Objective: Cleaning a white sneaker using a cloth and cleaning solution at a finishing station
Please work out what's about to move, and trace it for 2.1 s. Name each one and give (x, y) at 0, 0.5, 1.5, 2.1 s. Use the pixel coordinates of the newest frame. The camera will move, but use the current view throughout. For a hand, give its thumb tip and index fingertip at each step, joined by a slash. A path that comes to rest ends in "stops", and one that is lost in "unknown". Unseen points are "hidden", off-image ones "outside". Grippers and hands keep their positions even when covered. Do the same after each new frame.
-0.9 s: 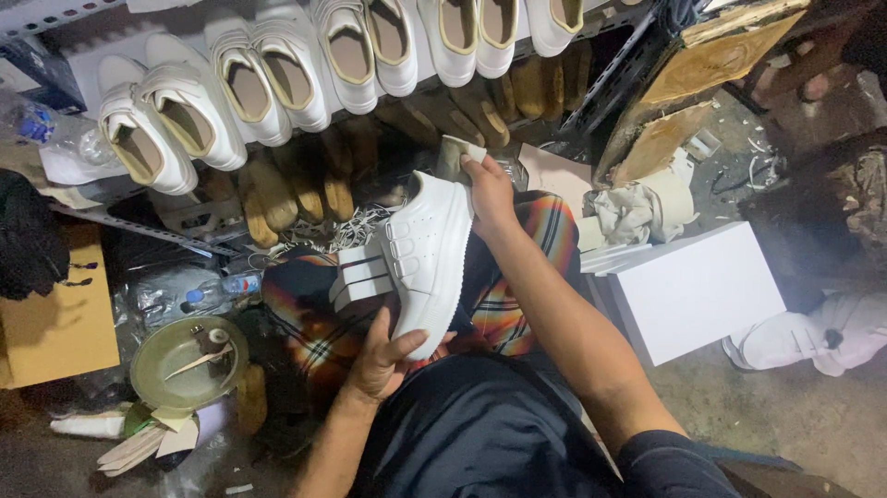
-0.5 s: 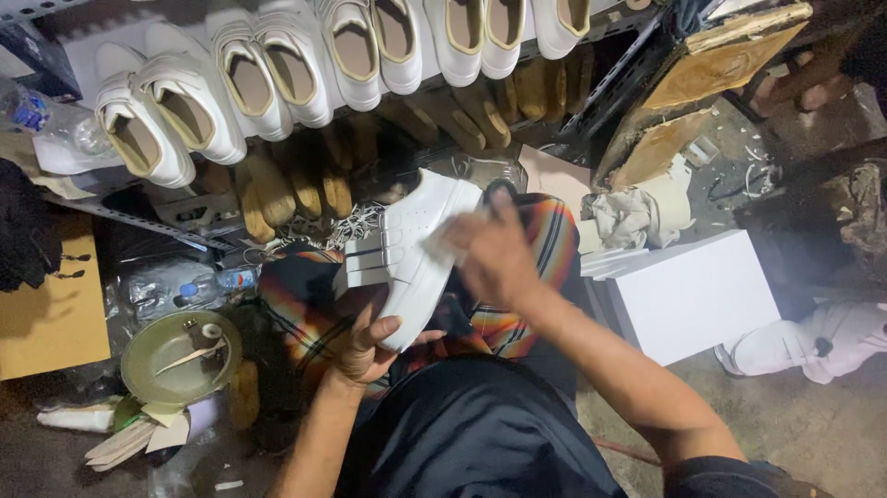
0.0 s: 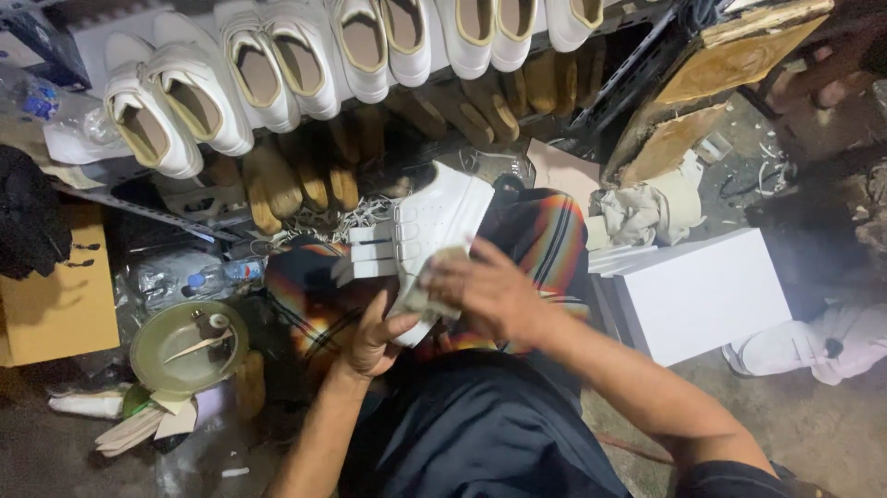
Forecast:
white sneaker with open straps: (434, 238) (432, 259) (436, 254) (433, 268)
small beige cleaning cloth: (435, 282) (486, 208) (471, 162) (449, 211)
left hand: (417, 319)/(418, 286) (410, 328)/(421, 283) (408, 296)/(406, 273) (460, 329)/(419, 278)
right hand: (455, 300)/(429, 297) (504, 217)/(489, 199) (476, 170)/(471, 154) (441, 216)/(436, 219)

